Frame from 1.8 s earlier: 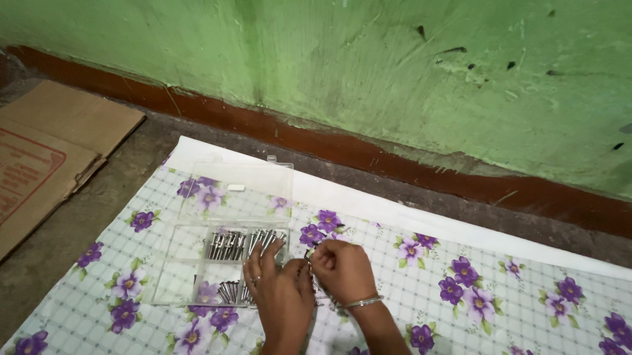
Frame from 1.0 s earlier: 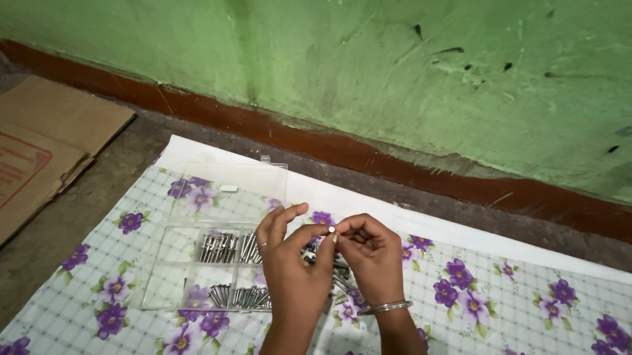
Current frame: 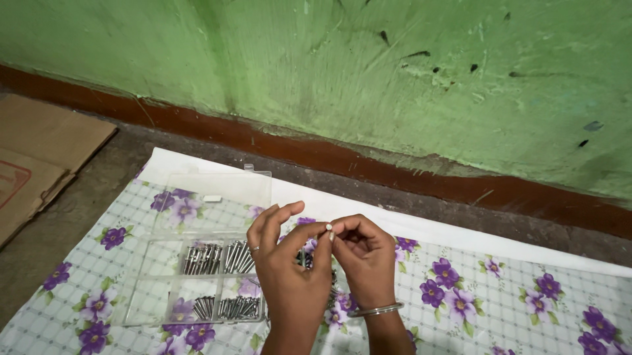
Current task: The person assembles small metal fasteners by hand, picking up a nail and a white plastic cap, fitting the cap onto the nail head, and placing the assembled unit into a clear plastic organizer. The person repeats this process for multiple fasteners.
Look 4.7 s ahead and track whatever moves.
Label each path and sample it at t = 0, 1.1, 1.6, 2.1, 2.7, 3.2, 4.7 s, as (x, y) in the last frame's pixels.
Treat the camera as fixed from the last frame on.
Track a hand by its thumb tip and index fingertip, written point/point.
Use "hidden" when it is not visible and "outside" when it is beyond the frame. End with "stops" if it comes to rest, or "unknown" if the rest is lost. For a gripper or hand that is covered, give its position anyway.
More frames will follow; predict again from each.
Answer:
small silver nail: (329, 228) (324, 229) (324, 231) (319, 231) (309, 232) (289, 237) hidden
left hand: (326, 238)/(326, 232) (323, 243)/(321, 237) (323, 242)/(320, 236) (316, 241)/(319, 234) (300, 242)/(301, 236) (287, 249)/(284, 244) (172, 332)/(178, 319)
right hand: (331, 235)/(332, 229) (328, 236)/(327, 232) (328, 238)/(329, 235) (322, 237)/(322, 232) (316, 237)/(318, 232) (297, 247)/(297, 241) (180, 313)/(182, 313)

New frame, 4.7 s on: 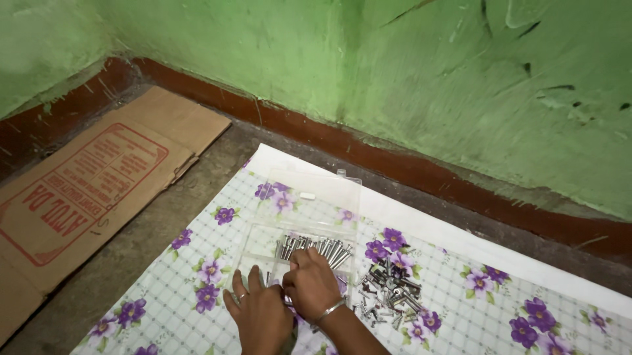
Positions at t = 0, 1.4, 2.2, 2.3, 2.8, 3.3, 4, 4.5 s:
small silver nail: hidden (381, 281) (400, 249) (410, 248) (440, 249) (448, 250) (438, 249) (432, 257)
left hand: (279, 305)/(282, 296) (378, 284)/(374, 270) (398, 259)/(396, 252) (408, 259)/(404, 253) (440, 261)/(438, 254) (444, 260)/(440, 251) (425, 257)/(427, 249) (418, 266)/(419, 254)
right hand: (288, 290)/(289, 291) (383, 284)/(382, 279) (403, 257)/(404, 252) (411, 256)/(411, 248) (441, 257)/(447, 241) (453, 257)/(457, 246) (445, 261)/(442, 242) (441, 259)/(441, 251)

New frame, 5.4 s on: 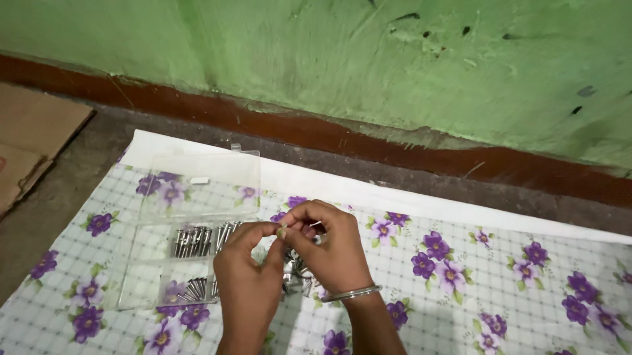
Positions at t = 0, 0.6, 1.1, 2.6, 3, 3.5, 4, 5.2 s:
small silver nail: (281, 228) (276, 236) (251, 263) hidden hidden hidden hidden hidden
left hand: (279, 240)/(275, 230) (275, 244)/(268, 240) (252, 273)/(248, 266) (172, 310)/(172, 299) (176, 313)/(172, 303) (183, 303)/(183, 291) (274, 275)/(279, 263) (271, 245)/(273, 238)
right hand: (285, 232)/(286, 227) (281, 235)/(279, 229) (256, 253)/(253, 247) (176, 292)/(174, 290) (170, 290)/(171, 288) (209, 274)/(200, 273) (293, 254)/(286, 248) (284, 251)/(280, 246)

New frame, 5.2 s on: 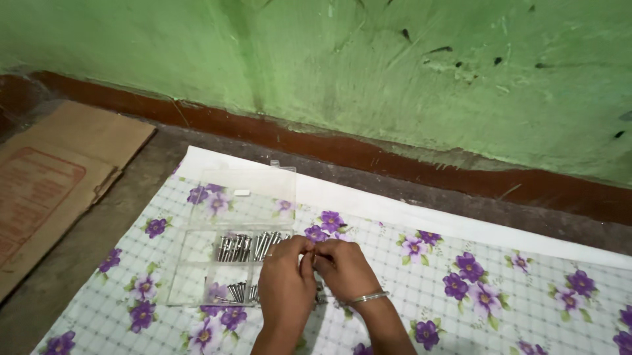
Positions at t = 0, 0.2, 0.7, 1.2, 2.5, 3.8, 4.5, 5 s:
small silver nail: hidden hidden (333, 233) (339, 234) (344, 232) (345, 229) (336, 227) (329, 235)
left hand: (306, 253)/(307, 247) (309, 252)/(311, 245) (330, 238)/(326, 234) (337, 240)/(336, 232) (344, 240)/(343, 231) (342, 236)/(339, 225) (336, 235)/(335, 226) (325, 240)/(324, 233)
right hand: (317, 261)/(312, 256) (318, 258)/(314, 249) (337, 242)/(334, 238) (344, 240)/(347, 240) (349, 238)/(348, 234) (351, 235)/(344, 227) (343, 236)/(343, 234) (339, 244)/(335, 238)

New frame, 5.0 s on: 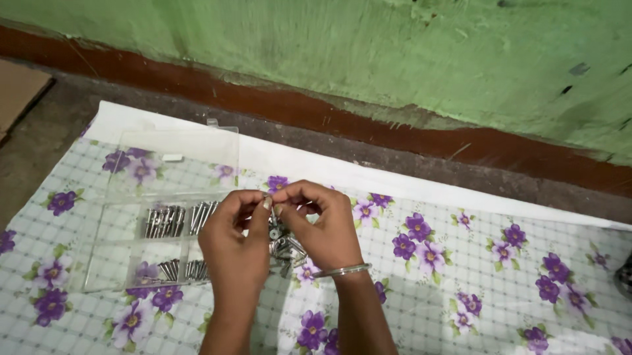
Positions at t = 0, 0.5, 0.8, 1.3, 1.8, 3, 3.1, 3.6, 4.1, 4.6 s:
small silver nail: (269, 198) (267, 202) (266, 207) (260, 208) (248, 216) hidden hidden hidden hidden hidden
left hand: (264, 203)/(263, 196) (260, 213)/(262, 199) (261, 218)/(238, 174) (257, 213)/(219, 171) (242, 218)/(201, 178) (145, 257)/(119, 217) (137, 271)/(117, 230) (115, 290)/(102, 256) (133, 279)/(118, 252) (249, 252)/(254, 244)
right hand: (281, 207)/(276, 200) (274, 206)/(271, 198) (273, 208)/(272, 197) (265, 210)/(263, 201) (255, 218)/(249, 210) (161, 243)/(156, 237) (153, 250)/(150, 244) (139, 274)/(137, 273) (152, 268)/(152, 266) (272, 240)/(273, 240)

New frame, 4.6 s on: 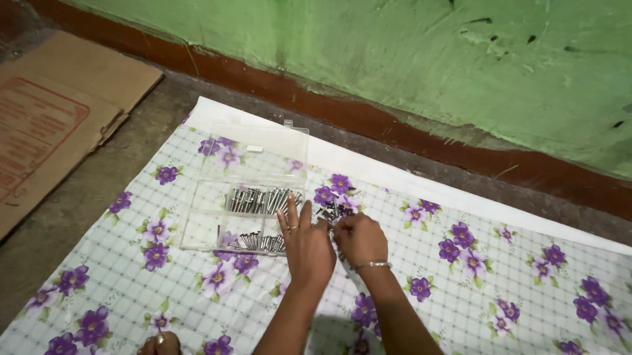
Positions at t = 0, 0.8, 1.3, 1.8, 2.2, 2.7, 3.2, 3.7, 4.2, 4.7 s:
small silver nail: hidden hidden (355, 193) (376, 177) (378, 174) (380, 175) (378, 177) stops
left hand: (321, 235)/(324, 229) (324, 233)/(326, 227) (352, 203)/(351, 197) (370, 185)/(370, 182) (374, 183)/(373, 182) (375, 184)/(375, 182) (373, 187)/(372, 186) (370, 189)/(370, 186) stops
right hand: (337, 228)/(338, 229) (345, 219)/(340, 221) (359, 197)/(360, 192) (378, 181)/(381, 177) (379, 180)/(380, 172) (381, 180)/(381, 173) (378, 182)/(381, 179) (377, 183)/(383, 182) (373, 185)/(380, 184) (375, 181)/(378, 180)

